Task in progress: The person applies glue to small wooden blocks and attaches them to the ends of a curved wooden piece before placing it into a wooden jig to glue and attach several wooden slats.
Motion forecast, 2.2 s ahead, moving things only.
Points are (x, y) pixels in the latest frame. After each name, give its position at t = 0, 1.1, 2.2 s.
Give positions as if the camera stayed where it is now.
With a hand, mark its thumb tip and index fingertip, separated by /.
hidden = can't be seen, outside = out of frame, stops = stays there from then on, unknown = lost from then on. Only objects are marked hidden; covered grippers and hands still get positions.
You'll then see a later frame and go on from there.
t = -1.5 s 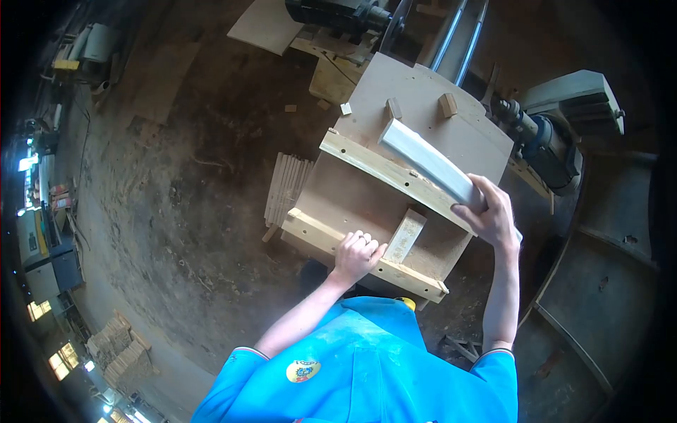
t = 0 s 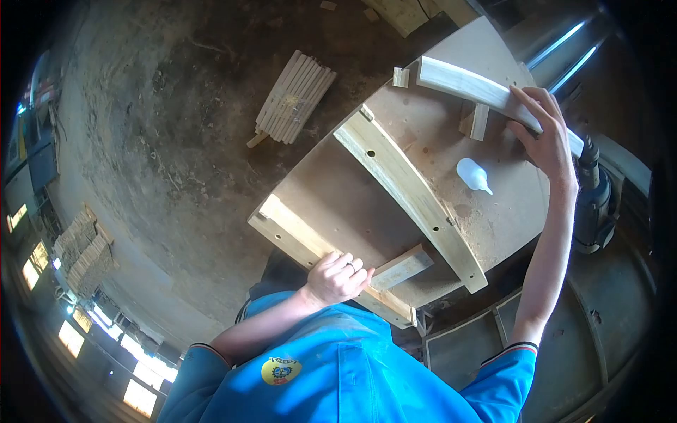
curved pale wooden piece: (497, 97) (504, 99) (517, 98)
wooden sliding jig with rails: (407, 192) (411, 190) (406, 211)
left hand: (370, 269)/(355, 279) (374, 280)/(357, 283) (369, 284)/(350, 283)

